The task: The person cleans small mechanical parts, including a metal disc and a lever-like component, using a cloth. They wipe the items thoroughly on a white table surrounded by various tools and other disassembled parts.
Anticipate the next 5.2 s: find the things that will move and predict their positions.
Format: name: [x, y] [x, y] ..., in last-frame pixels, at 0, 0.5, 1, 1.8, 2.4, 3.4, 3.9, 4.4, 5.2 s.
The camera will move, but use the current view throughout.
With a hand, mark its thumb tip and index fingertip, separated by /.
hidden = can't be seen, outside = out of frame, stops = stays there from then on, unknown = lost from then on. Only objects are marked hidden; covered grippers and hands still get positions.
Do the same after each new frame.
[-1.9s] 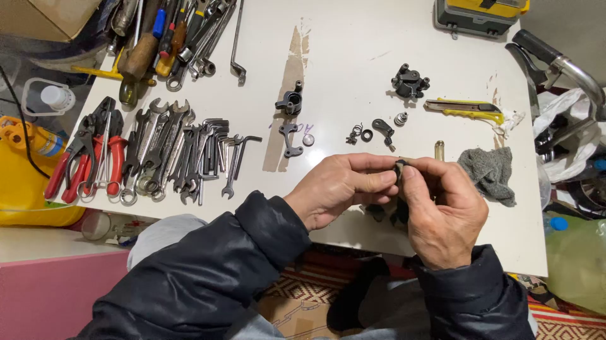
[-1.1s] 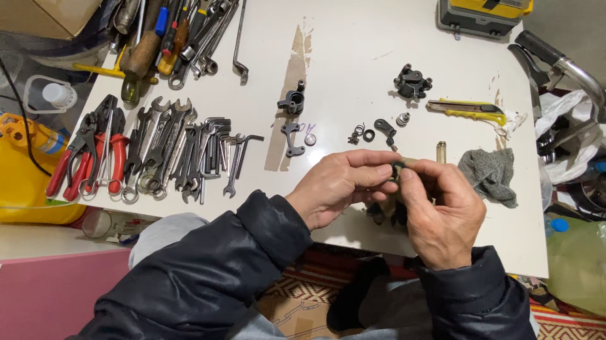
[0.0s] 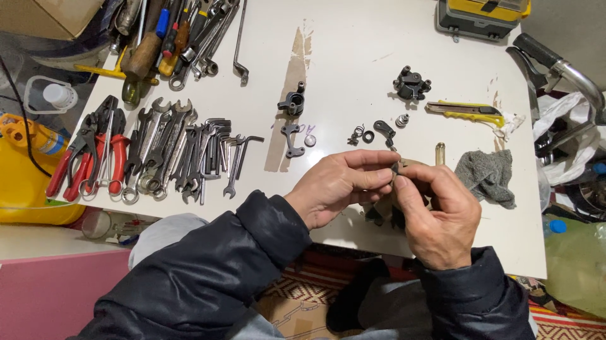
dark round brake pad disc: [396, 171] [396, 170] [396, 172] [389, 173] [394, 169] [384, 163] [380, 176] [378, 182] [407, 161]
left hand: [391, 174]/[394, 159] [393, 174]/[395, 158] [393, 167]/[397, 165] [391, 155]/[391, 178] [390, 162]/[393, 166] [381, 158]/[385, 154] [376, 175]/[372, 163] [375, 186]/[380, 176] [305, 145]/[305, 145]
right hand: [399, 174]/[401, 168] [400, 174]/[401, 167] [401, 171]/[404, 165] [390, 176]/[392, 172] [399, 170]/[402, 162] [402, 176]/[401, 172] [386, 185]/[382, 169] [382, 186]/[376, 177] [402, 165]/[405, 152]

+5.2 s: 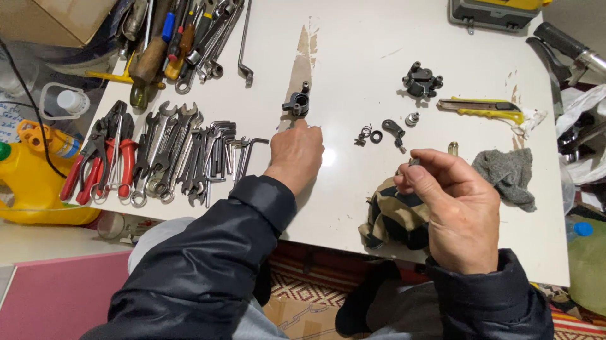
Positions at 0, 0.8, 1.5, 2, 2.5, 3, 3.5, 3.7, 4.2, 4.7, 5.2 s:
dark round brake pad disc: [414, 163] [395, 165] [390, 170] [390, 173] [391, 175] [392, 176] [392, 176] [391, 176] stops
left hand: [312, 146]/[312, 145] [388, 178]/[395, 159] [382, 171]/[392, 162] [383, 172]/[390, 163] [387, 174]/[388, 168] [388, 174]/[388, 167] [388, 171]/[391, 168] [387, 172]/[391, 167] [386, 171]/[388, 173] stops
right hand: [409, 168]/[412, 154] [392, 173]/[397, 158] [390, 177]/[391, 162] [386, 181]/[391, 161] [385, 183]/[385, 170] [383, 186]/[386, 172] [384, 186]/[391, 171] [384, 187]/[391, 171] [384, 184]/[389, 168] [386, 185]/[388, 167] [381, 184]/[387, 167]

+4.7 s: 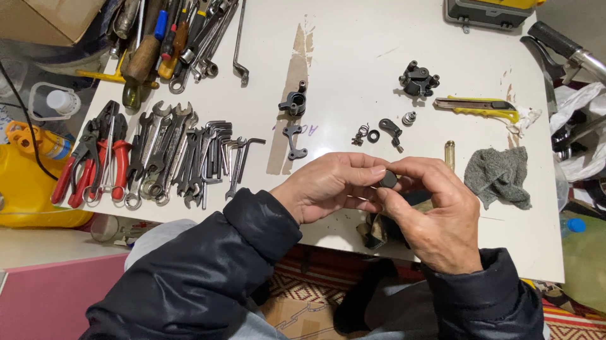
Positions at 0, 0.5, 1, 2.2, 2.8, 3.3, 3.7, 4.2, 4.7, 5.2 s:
dark round brake pad disc: [388, 178] [384, 178] [362, 153] hidden hidden hidden hidden hidden hidden hidden
left hand: [384, 174]/[389, 172] [382, 172]/[391, 174] [307, 81]/[313, 82] [268, 61]/[282, 62] [311, 79]/[316, 88] [314, 85]/[319, 92] stops
right hand: [385, 186]/[387, 168] [380, 185]/[386, 168] [361, 162]/[369, 143] [341, 130]/[341, 118] [405, 149]/[413, 144] [406, 136]/[405, 138] [392, 157]/[399, 149] [408, 140]/[406, 141] [390, 130]/[397, 130] [391, 129]/[395, 129]

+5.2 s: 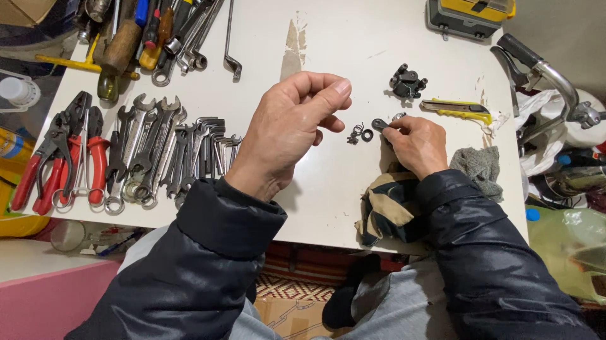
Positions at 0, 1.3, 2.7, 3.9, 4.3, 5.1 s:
black lever arm: [381, 126] [399, 137] [379, 164] [391, 162] [401, 157] [401, 169]
camouflage cloth: [393, 208] [393, 208] [403, 203] [435, 194] [422, 203] [416, 207]
left hand: [346, 86]/[348, 92] [390, 146]/[394, 130] [375, 159]/[383, 162] [401, 176]/[389, 151] [399, 204]/[415, 176] [397, 195]/[406, 163]
right hand: [387, 129]/[389, 129] [407, 144]/[414, 141] [399, 219]/[401, 210] [460, 156]/[467, 148] [417, 167]/[420, 162] [406, 188]/[405, 176]

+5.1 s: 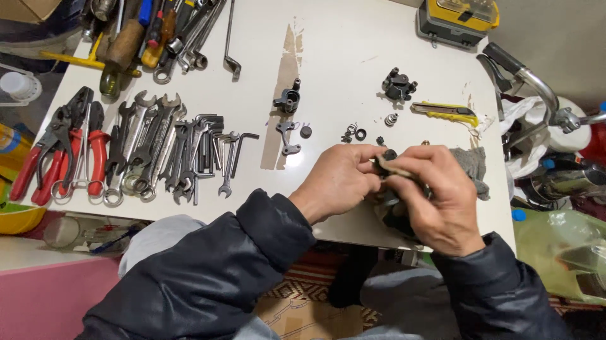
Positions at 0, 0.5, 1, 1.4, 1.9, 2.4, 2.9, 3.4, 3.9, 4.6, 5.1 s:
black lever arm: [386, 158] [382, 158] [385, 156] [391, 156] [389, 157] [390, 159] [381, 143] [384, 154] [386, 151] [381, 157] [379, 158]
camouflage cloth: [400, 194] [391, 192] [400, 193] [410, 193] [406, 192] [403, 193] [414, 187] [404, 190] [405, 190] [399, 190] [396, 189]
left hand: [383, 183]/[391, 154] [372, 182]/[388, 150] [383, 186]/[389, 157] [389, 186]/[396, 154] [379, 184]/[394, 152] [378, 182]/[391, 151] [376, 144]/[380, 149] [383, 157]/[387, 154] [378, 157]/[383, 149] stops
right hand: [390, 174]/[389, 162] [380, 181]/[377, 174] [392, 171]/[386, 163] [408, 153]/[407, 142] [405, 157]/[404, 146] [404, 156]/[401, 150] [433, 148]/[430, 138] [405, 158]/[404, 143] [410, 158]/[407, 139] [400, 166]/[398, 159] [401, 164]/[395, 153]

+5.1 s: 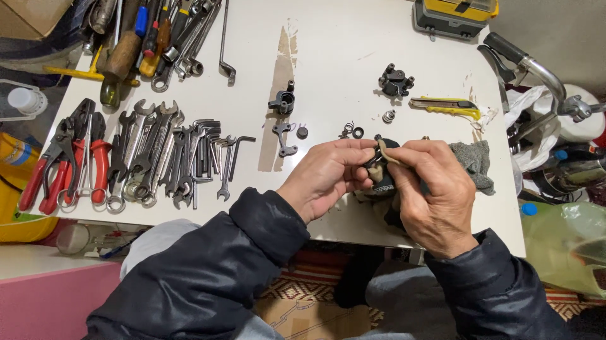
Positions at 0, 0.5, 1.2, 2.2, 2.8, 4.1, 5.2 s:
black lever arm: [374, 157] [370, 144] [375, 146] [379, 153] [382, 156] [379, 166] [381, 152]
camouflage cloth: [388, 187] [389, 191] [390, 193] [388, 201] [392, 194] [392, 198] [394, 200]
left hand: [371, 154]/[380, 148] [363, 141]/[376, 126] [375, 145]/[378, 134] [378, 153]/[381, 138] [383, 160]/[377, 153] [382, 168]/[385, 169] [374, 148]/[380, 147]
right hand: [394, 161]/[387, 151] [410, 158]/[404, 149] [409, 157]/[415, 142] [401, 165]/[395, 155] [415, 156]/[412, 141] [407, 159]/[403, 161] [413, 156]/[414, 152]

